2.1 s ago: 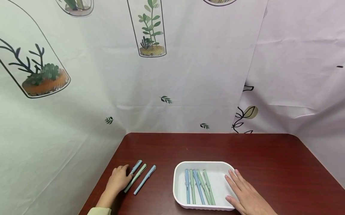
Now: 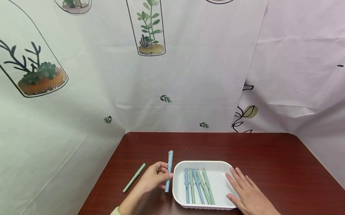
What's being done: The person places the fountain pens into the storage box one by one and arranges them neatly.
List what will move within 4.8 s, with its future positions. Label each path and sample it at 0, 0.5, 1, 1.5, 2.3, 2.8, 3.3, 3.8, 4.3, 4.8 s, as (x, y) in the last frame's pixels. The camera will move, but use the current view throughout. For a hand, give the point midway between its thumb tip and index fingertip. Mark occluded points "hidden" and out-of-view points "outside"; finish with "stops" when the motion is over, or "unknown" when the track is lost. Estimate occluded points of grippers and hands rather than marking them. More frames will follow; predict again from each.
light blue fountain pen: (169, 171) (182, 173) (190, 173) (196, 175) (206, 178) (213, 182) (219, 184) (222, 186) stops
left hand: (169, 174) (182, 177) (190, 176) (197, 178) (208, 180) (215, 184) (221, 187) (224, 192) (226, 191) (219, 190)

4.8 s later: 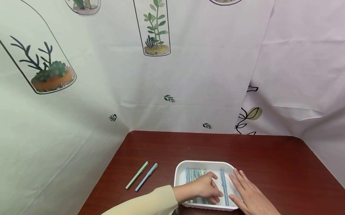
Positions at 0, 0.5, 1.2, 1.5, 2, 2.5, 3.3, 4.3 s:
left hand: (220, 190) (196, 176) (156, 164) (146, 164) (141, 166) (137, 169) (136, 173) (136, 167)

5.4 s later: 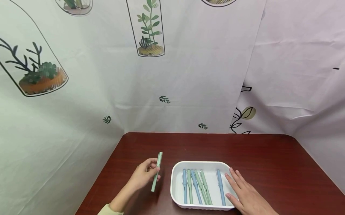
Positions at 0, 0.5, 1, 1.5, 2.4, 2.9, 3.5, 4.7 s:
light green fountain pen: (157, 171) (167, 171) (177, 173) (186, 175) (197, 175) (208, 180) (213, 181) (218, 187)
left hand: (156, 167) (166, 165) (178, 168) (186, 170) (197, 171) (207, 176) (212, 178) (216, 186)

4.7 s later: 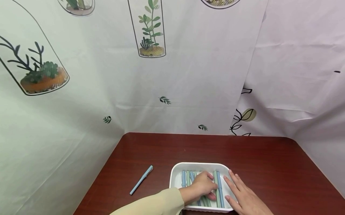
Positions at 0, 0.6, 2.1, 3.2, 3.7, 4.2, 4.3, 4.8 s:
left hand: (215, 187) (212, 189) (152, 169) (142, 173) (143, 175) (142, 177) stops

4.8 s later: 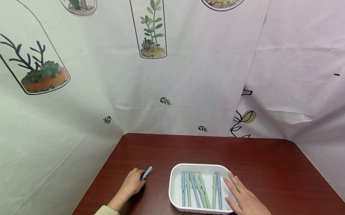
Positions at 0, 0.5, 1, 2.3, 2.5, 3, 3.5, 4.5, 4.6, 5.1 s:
light blue fountain pen: (142, 180) (142, 180) (144, 176) (155, 170) (157, 170) (163, 171) (168, 173) (181, 171) (181, 171) (186, 170)
left hand: (142, 179) (140, 180) (142, 173) (154, 166) (156, 165) (161, 166) (166, 168) (179, 167) (180, 166) (185, 166)

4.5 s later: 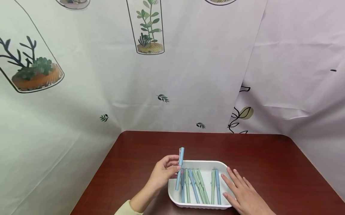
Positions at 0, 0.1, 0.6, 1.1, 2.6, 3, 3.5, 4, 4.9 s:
light blue fountain pen: (180, 169) (180, 168) (185, 168) (192, 169) (202, 176) (203, 178) (205, 180) (207, 182) (210, 183)
left hand: (178, 164) (178, 164) (184, 164) (190, 165) (201, 173) (202, 175) (204, 177) (207, 179) (209, 182)

